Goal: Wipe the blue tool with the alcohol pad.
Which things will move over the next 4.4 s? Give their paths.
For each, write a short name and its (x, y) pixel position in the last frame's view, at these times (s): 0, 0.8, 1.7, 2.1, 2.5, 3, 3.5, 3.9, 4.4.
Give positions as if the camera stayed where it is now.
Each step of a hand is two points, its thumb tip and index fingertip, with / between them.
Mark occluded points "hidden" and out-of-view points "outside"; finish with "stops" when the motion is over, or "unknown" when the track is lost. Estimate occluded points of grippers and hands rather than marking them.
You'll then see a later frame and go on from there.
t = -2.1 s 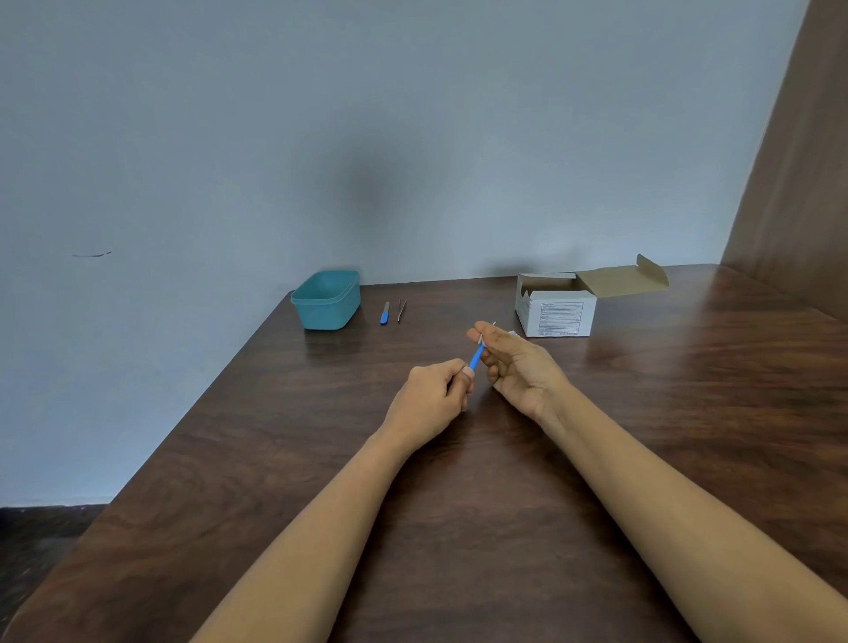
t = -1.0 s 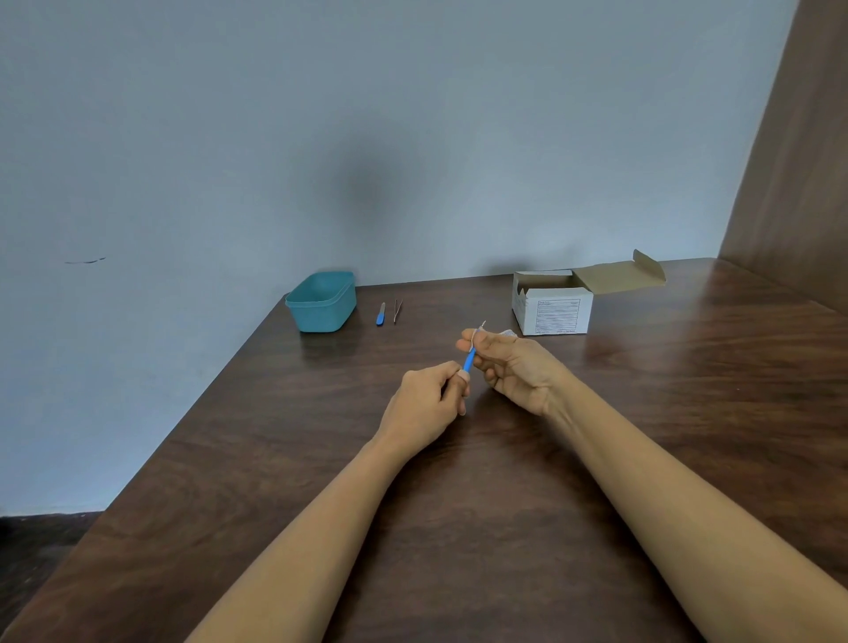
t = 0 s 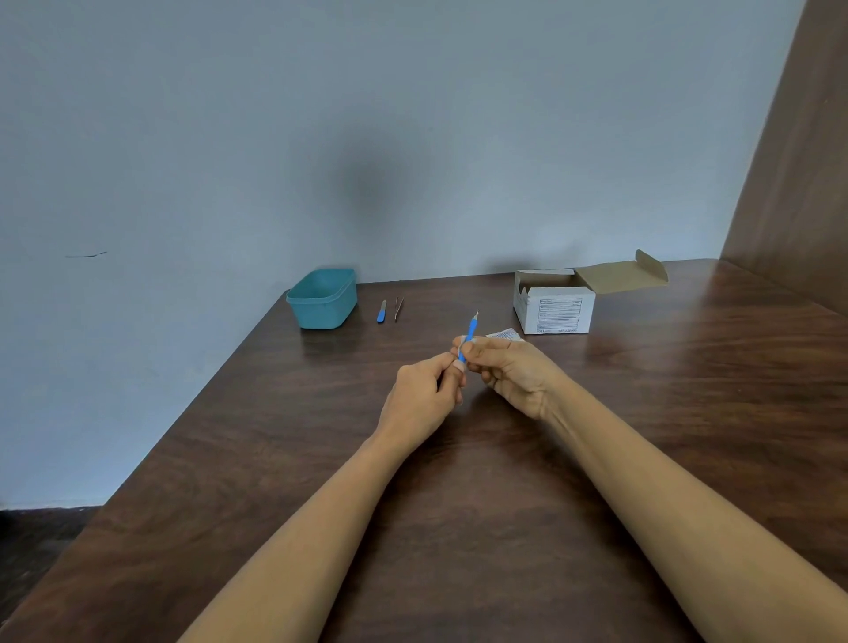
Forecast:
long blue tool with metal tip: (464, 351) (476, 350) (467, 355) (454, 375) (453, 375) (452, 374) (444, 367) (432, 359) (415, 353)
white alcohol pad: (465, 345) hidden (466, 343) (452, 355) (447, 357) (447, 358) (441, 365) (438, 372) (428, 375)
left hand: (457, 362)/(464, 386) (469, 362)/(474, 386) (451, 338)/(460, 352) (445, 340)/(460, 341) (437, 339)/(450, 341) (437, 338)/(455, 341) (421, 333)/(436, 332) (406, 328)/(420, 325) (394, 327)/(406, 323)
right hand: (458, 348)/(453, 343) (473, 324)/(475, 331) (457, 341)/(452, 343) (441, 363)/(438, 372) (432, 367)/(437, 370) (437, 364)/(434, 374) (431, 377)/(439, 378) (429, 385)/(429, 388) (419, 373)/(422, 389)

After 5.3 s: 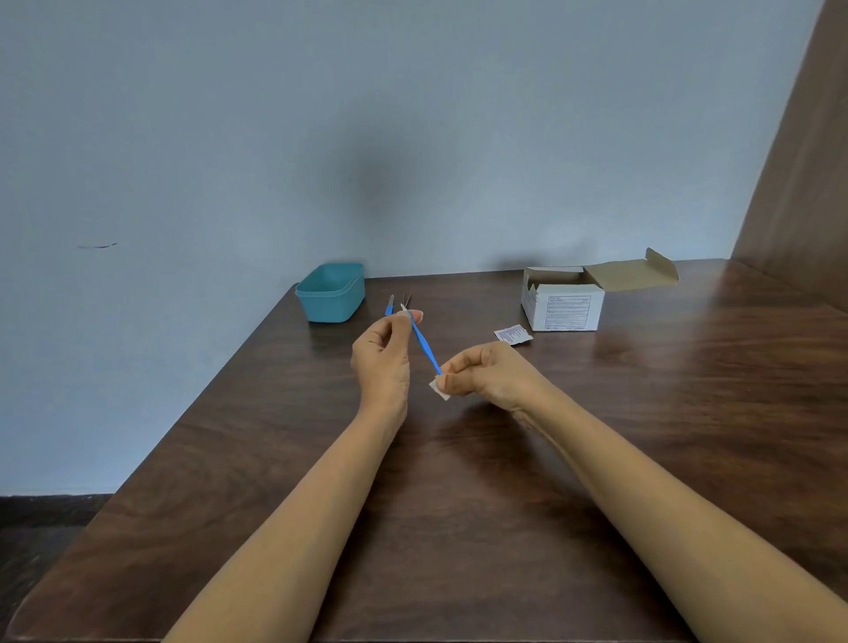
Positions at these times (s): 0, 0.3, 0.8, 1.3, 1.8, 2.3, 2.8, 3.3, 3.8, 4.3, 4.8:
long blue tool with metal tip: (425, 346) (422, 345) (421, 347) (424, 345) (428, 345) (433, 345) (442, 350) (452, 346) (475, 326) (483, 332) (489, 342)
white alcohol pad: (440, 388) (441, 382) (437, 380) (437, 381) (441, 382) (447, 374) (449, 369) (453, 357) (469, 336) (477, 337) (485, 332)
left hand: (403, 313)/(416, 309) (397, 315)/(411, 312) (401, 318)/(412, 313) (403, 315)/(415, 312) (405, 315)/(417, 311) (407, 316)/(419, 311) (417, 319)/(429, 316) (428, 320)/(445, 317) (473, 351)/(481, 379) (477, 356)/(480, 383) (484, 364)/(483, 395)
right hand: (436, 388)/(440, 380) (435, 381)/(443, 359) (439, 373)/(438, 370) (432, 378)/(432, 367) (435, 381)/(449, 361) (443, 368)/(460, 350) (444, 362)/(470, 346) (450, 352)/(479, 341) (471, 332)/(502, 333) (479, 327)/(512, 331) (481, 320)/(515, 325)

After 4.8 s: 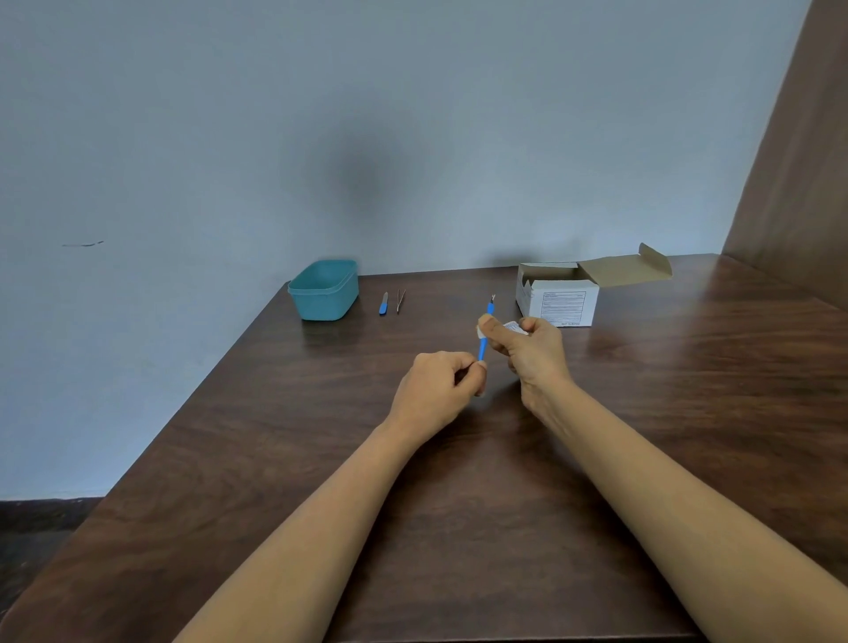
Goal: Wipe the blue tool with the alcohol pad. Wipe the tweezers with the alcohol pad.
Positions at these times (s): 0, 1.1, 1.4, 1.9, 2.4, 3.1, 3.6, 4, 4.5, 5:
long blue tool with metal tip: (485, 338) (493, 355) (494, 358) (497, 353) (413, 311) hidden hidden hidden hidden hidden
white alcohol pad: (481, 329) (497, 327) (497, 328) (507, 316) (493, 321) (437, 309) (435, 314) (435, 316) (435, 312) (441, 299)
left hand: (480, 361)/(479, 391) (490, 371)/(490, 404) (491, 374)/(489, 408) (489, 376)/(486, 410) (412, 323)/(416, 358) (291, 270)/(287, 280) (311, 275)/(307, 275) (313, 270)/(311, 271) (327, 259)/(322, 260) (396, 295)/(390, 297)
right hand: (477, 317)/(511, 321) (496, 309)/(539, 324) (499, 312)/(540, 319) (512, 305)/(539, 315) (496, 313)/(515, 316) (435, 300)/(444, 303) (434, 303)/(442, 306) (434, 305)/(441, 307) (433, 300)/(442, 304) (441, 293)/(448, 295)

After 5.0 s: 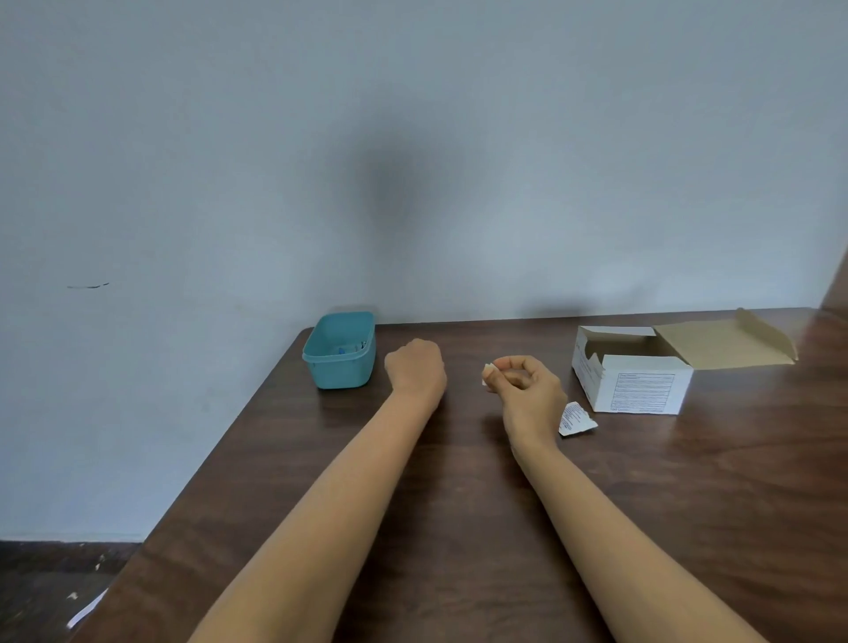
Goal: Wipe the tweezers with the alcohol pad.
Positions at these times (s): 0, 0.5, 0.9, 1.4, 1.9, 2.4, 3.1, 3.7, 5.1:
white alcohol pad: (486, 374) (495, 367) (508, 372) (550, 418) (540, 420) (535, 425) (543, 415) (544, 418) (538, 420)
metal tweezers: (439, 358) (446, 351) (446, 373) (483, 427) (507, 438) (513, 444) (521, 443) stops
left hand: (429, 358)/(421, 358) (430, 357)/(423, 356) (430, 388)/(435, 401) (456, 454)/(463, 470) (476, 454)/(479, 465) (496, 458)/(489, 470) (503, 463)/(496, 474) stops
right hand: (486, 366)/(495, 369) (495, 361)/(502, 360) (504, 374)/(515, 363) (550, 420)/(559, 412) (543, 420)/(547, 410) (533, 420)/(541, 416) (541, 419)/(556, 403) (543, 419)/(574, 421) (538, 419)/(568, 419)

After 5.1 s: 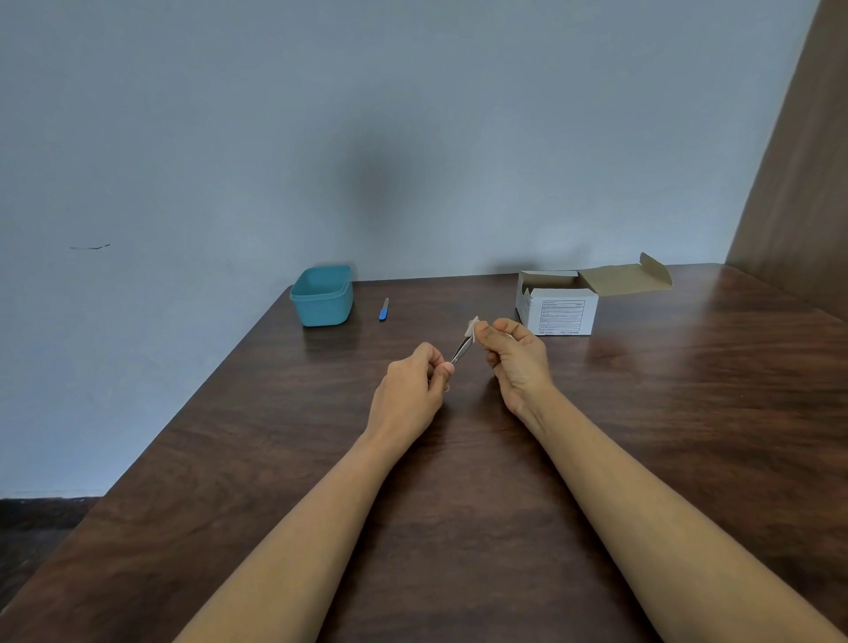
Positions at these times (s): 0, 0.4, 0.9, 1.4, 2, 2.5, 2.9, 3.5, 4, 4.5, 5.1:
white alcohol pad: (473, 327) (475, 326) (479, 328) (472, 330) (468, 331) (462, 337) (457, 339) (456, 337) (455, 346) (466, 339) (461, 347)
right hand: (473, 327)/(495, 326) (477, 321)/(500, 323) (480, 327)/(502, 325) (473, 328)/(505, 331) (471, 327)/(498, 335) (460, 333)/(502, 334) (455, 345)/(492, 334) (452, 342)/(490, 333) (450, 344)/(482, 344) (465, 335)/(496, 338) (455, 346)/(483, 350)

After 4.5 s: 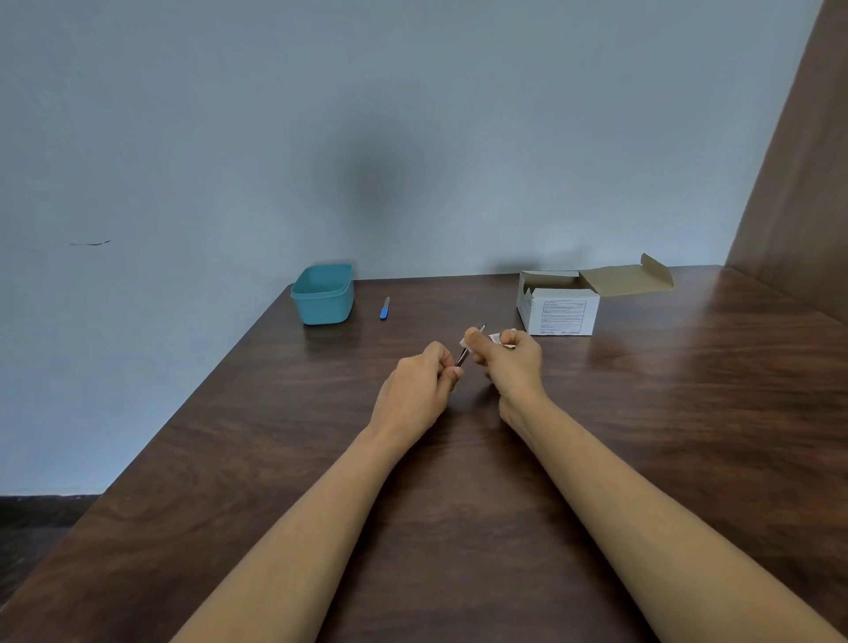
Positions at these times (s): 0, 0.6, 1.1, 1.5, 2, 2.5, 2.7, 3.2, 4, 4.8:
white alcohol pad: (468, 338) (463, 347) (462, 344) (453, 347) (458, 341) (475, 330) (494, 330) (490, 329) (499, 314) (489, 326)
left hand: (458, 367)/(450, 369) (453, 371)/(445, 372) (457, 364)/(457, 381) (448, 365)/(453, 381) (450, 362)/(452, 384) (457, 365)/(459, 390) (463, 371)/(457, 395) (460, 367)/(448, 382) (445, 346)/(459, 372) (451, 349)/(463, 377)
right hand: (466, 334)/(498, 338) (457, 345)/(485, 349) (458, 337)/(489, 339) (444, 349)/(475, 353) (451, 335)/(488, 339) (472, 325)/(508, 335) (494, 319)/(527, 335) (490, 319)/(523, 336) (498, 312)/(526, 324) (486, 321)/(512, 330)

